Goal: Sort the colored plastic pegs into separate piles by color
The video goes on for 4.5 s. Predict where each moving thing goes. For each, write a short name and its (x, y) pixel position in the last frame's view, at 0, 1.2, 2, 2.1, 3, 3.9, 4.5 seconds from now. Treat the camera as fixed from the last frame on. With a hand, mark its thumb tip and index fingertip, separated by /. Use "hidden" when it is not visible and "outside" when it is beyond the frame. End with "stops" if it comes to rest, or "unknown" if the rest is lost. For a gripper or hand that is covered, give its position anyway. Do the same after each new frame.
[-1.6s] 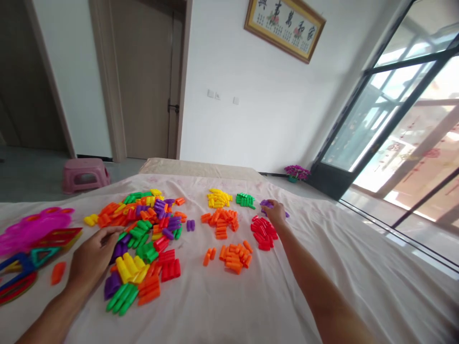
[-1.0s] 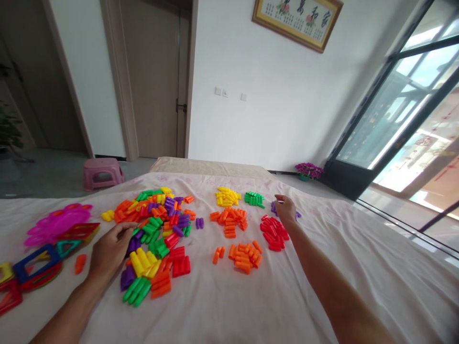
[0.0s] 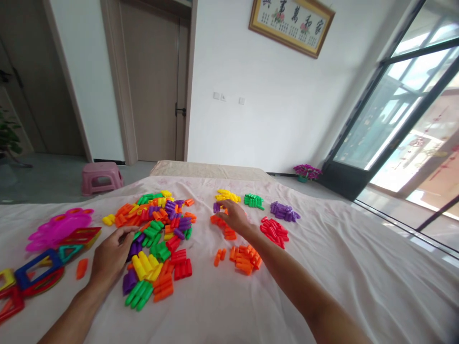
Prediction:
small purple peg block: (217, 207) (296, 219) (292, 218) (292, 218) hidden hidden hidden
purple peg block: (185, 224) (185, 224) (185, 224) (184, 224) (291, 213) (284, 211) hidden
right hand: (218, 214)/(217, 206) (299, 222)/(297, 220) (189, 220)/(190, 218) (187, 222)/(189, 219) (290, 208)/(289, 207) (284, 208)/(281, 204) (180, 237)/(184, 231)

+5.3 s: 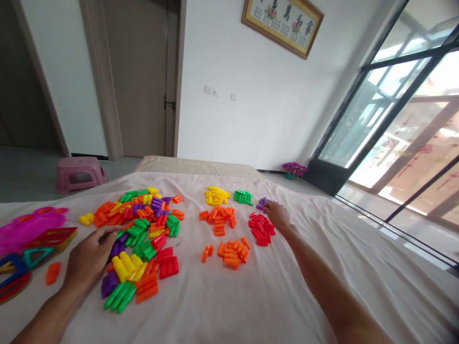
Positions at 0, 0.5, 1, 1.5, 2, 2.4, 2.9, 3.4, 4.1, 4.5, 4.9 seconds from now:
purple peg piece: (261, 205) (282, 226) (282, 224) (281, 221) stops
green peg block: (172, 222) (172, 222) (172, 222) (172, 222) (172, 222) (170, 219) (224, 195) (243, 199) stops
purple peg piece: hidden hidden hidden hidden hidden hidden hidden hidden hidden (154, 213) (141, 228)
left hand: (116, 231)/(118, 229) (115, 232)/(118, 230) (115, 231)/(118, 229) (116, 232)/(120, 229) (116, 231)/(121, 228) (116, 231)/(120, 228) (116, 231)/(121, 229) (117, 231)/(121, 229) (115, 231)/(121, 228) (115, 230)/(121, 227) (136, 233)/(138, 224)
right hand: (265, 208)/(264, 209) (285, 217)/(282, 218) unknown

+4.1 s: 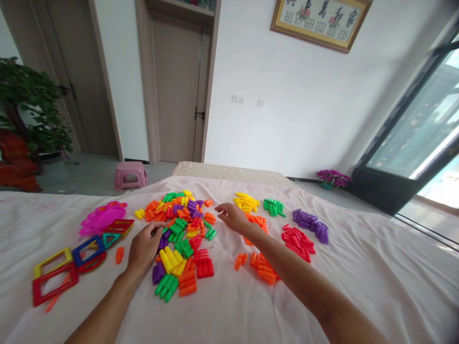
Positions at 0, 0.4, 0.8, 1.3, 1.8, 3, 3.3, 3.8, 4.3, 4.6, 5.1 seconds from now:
purple peg piece: hidden (193, 215) (185, 228) (226, 205) (321, 229) (321, 232) (320, 231) (316, 233) (320, 235) hidden hidden
left hand: (162, 228)/(165, 226) (162, 227)/(166, 225) (179, 232)/(179, 224) (176, 232)/(177, 225) (162, 227)/(163, 222) stops
right hand: (220, 215)/(216, 210) (197, 225)/(192, 214) (186, 235)/(186, 231) (224, 210)/(224, 208) (317, 224)/(316, 225) (319, 233)/(321, 232) (318, 231)/(320, 228) (317, 232)/(315, 232) (269, 216)/(266, 215) (202, 230)/(201, 227) (197, 226)/(199, 223)

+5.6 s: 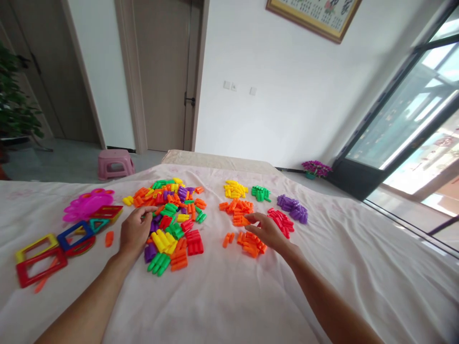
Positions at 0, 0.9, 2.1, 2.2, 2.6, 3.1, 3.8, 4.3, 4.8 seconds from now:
bunch of orange pegs: (252, 245) (244, 248) (239, 249) (247, 246) stops
red peg block: (192, 236) (192, 236) (192, 236) (192, 236) (195, 237) (268, 213) (276, 217) (276, 217) hidden
red four-peg block: (195, 247) (195, 247) (195, 247) (195, 247) (195, 247) (195, 247) (195, 247) (199, 243) (270, 211)
right hand: (247, 225)/(244, 218) (255, 232)/(244, 229) (239, 238)/(235, 234) (221, 244)/(216, 239) (190, 238)/(193, 238) (270, 207)/(266, 208) (235, 217)/(233, 217) (197, 251)/(196, 237) (270, 213)/(274, 203)

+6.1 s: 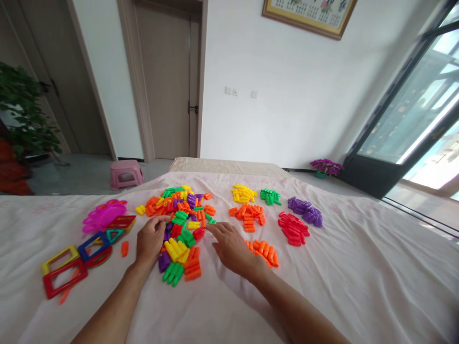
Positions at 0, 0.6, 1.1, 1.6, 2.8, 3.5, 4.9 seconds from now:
small red peg block: (199, 233) (202, 234) (201, 231) (197, 234) (204, 228) (207, 224) hidden
left hand: (164, 222)/(168, 219) (165, 222)/(169, 219) (185, 229)/(186, 221) (188, 231)/(190, 227) (181, 222)/(183, 220) (175, 223)/(178, 222) (168, 221)/(167, 221)
right hand: (215, 245)/(204, 228) (210, 231)/(204, 230) (205, 232)/(201, 225) (200, 233)/(196, 231) (208, 221)/(205, 230) (212, 219)/(211, 225) unknown

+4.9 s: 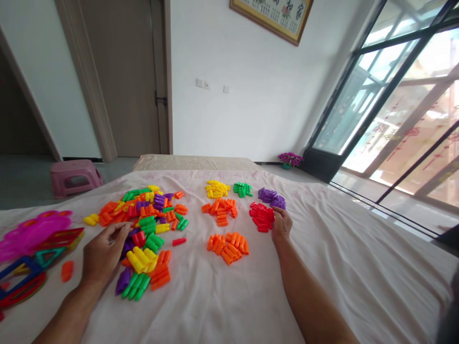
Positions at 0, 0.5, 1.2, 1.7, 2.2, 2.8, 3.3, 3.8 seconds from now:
single red peg: (179, 242) (179, 242) (179, 242) (221, 225) (252, 213) (262, 208) hidden hidden

